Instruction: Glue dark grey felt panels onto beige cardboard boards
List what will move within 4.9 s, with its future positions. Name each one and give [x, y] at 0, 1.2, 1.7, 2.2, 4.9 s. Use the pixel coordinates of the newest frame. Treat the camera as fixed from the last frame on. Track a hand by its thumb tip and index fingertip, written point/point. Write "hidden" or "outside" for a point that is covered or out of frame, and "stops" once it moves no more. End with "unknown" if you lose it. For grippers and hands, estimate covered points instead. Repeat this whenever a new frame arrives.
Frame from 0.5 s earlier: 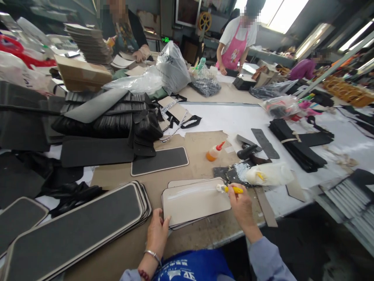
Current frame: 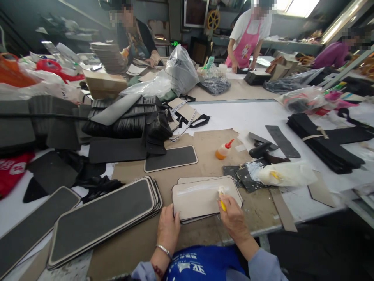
yellow-handled glue brush: [222, 201] [240, 204] [201, 215] [206, 206] [282, 180]
left hand: [177, 212]/[176, 206] [182, 213]/[181, 216] [184, 218]/[186, 216] [180, 219]/[184, 218] unknown
right hand: [219, 203]/[218, 197] [235, 203]/[231, 196] [205, 213]/[200, 213] [209, 207]/[207, 204] [282, 182]/[274, 179]

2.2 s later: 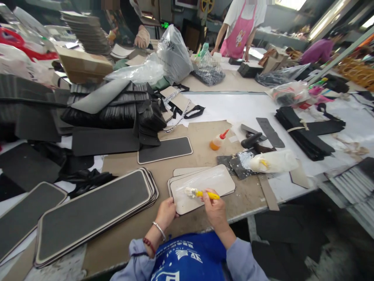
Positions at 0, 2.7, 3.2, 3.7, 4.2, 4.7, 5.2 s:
yellow-handled glue brush: [202, 194] [270, 167] [287, 169] [299, 181] [253, 180] [233, 184] [208, 198]
right hand: [205, 194]/[202, 192] [270, 169]/[263, 166] [286, 169]/[278, 168] [300, 178]/[294, 180] [256, 180]/[251, 179] [232, 186]/[230, 180] [209, 203]/[204, 195]

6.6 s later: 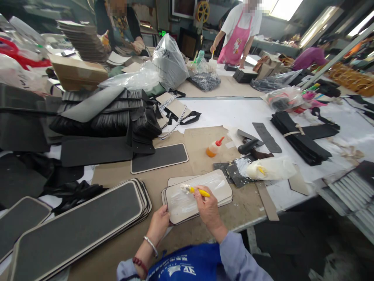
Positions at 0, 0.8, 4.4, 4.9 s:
yellow-handled glue brush: [196, 190] [241, 187] [108, 158] [106, 167]
dark grey felt panel: [96, 150] [96, 150] [85, 152] [60, 143]
right hand: [198, 191]/[194, 189] [245, 184]/[241, 184] [108, 164]/[112, 158] [99, 167]/[98, 169]

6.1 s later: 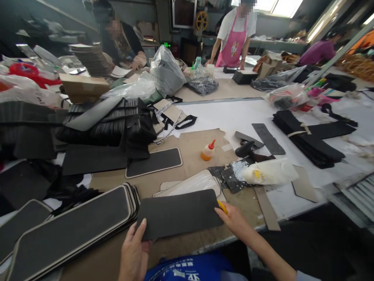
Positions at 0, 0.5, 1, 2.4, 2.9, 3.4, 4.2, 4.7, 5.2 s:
yellow-handled glue brush: [223, 208] [217, 183] [216, 182] [215, 181] [215, 174] [219, 173] [227, 192] [226, 193] [231, 197]
beige cardboard board: [193, 185] [193, 185] [180, 193] [186, 193] [184, 194] [180, 195] [188, 201] [189, 202] [190, 204]
dark grey felt panel: [179, 214] [186, 199] [187, 198] [184, 200] [187, 200] [189, 196] [187, 203] stops
left hand: [149, 222]/[146, 217] [159, 216]/[159, 227] [157, 216]/[158, 225] [160, 213]/[158, 226] [156, 216]/[155, 217] [154, 213]/[154, 213] [158, 210]/[156, 214] stops
right hand: [216, 208]/[215, 210] [213, 184]/[216, 184] [212, 184]/[215, 184] [212, 184]/[215, 185] [212, 176]/[214, 175] [213, 175]/[215, 177] [222, 194]/[221, 197] [221, 194]/[220, 195] [225, 202]/[221, 194]

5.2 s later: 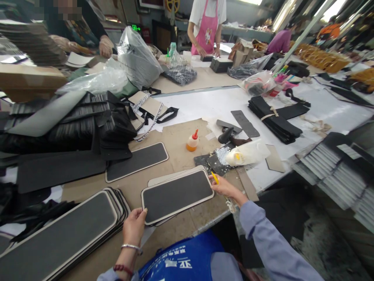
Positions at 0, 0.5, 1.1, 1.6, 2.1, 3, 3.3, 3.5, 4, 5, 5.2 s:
yellow-handled glue brush: [217, 181] [219, 181] [220, 198] [219, 196] [221, 195] [214, 179] [219, 182] [222, 184] [124, 199] [160, 189] [183, 180]
beige cardboard board: [177, 195] [178, 194] [178, 194] [177, 194] [181, 193] [179, 193] [182, 192] [179, 195] [29, 254] [44, 243] [44, 243]
dark grey felt panel: [177, 194] [178, 193] [178, 193] [177, 193] [181, 192] [178, 193] [182, 191] [178, 194] [28, 253] [43, 242] [43, 242]
left hand: [147, 208]/[146, 210] [148, 208]/[146, 211] [149, 207]/[147, 210] [148, 208]/[147, 211] [148, 207]/[147, 213] [149, 208]/[145, 215] [149, 208]/[147, 213] [141, 213]/[140, 217] outside [150, 209]/[146, 211] [151, 209]/[146, 213]
right hand: [212, 187]/[208, 180] [216, 181]/[214, 183] [209, 190]/[213, 198] [209, 189]/[213, 197] [208, 189]/[213, 198] [208, 184]/[211, 182] [209, 183]/[213, 185] [209, 185]/[214, 186] [107, 203]/[119, 202] [159, 185]/[161, 187] [181, 178]/[182, 180]

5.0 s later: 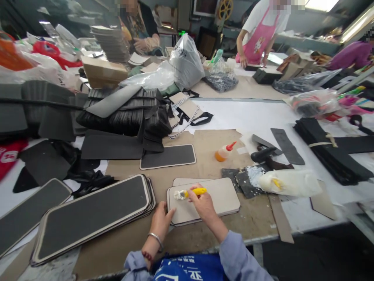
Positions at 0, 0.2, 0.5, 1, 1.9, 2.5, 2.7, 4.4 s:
yellow-handled glue brush: [191, 193] [213, 190] [243, 189] [210, 209] [195, 203] [221, 213] [228, 218] hidden
right hand: [191, 189]/[190, 191] [212, 188]/[211, 190] [242, 189]/[239, 189] [209, 212]/[206, 209] [197, 203]/[196, 201] [219, 214]/[217, 208] [221, 220]/[219, 213] unknown

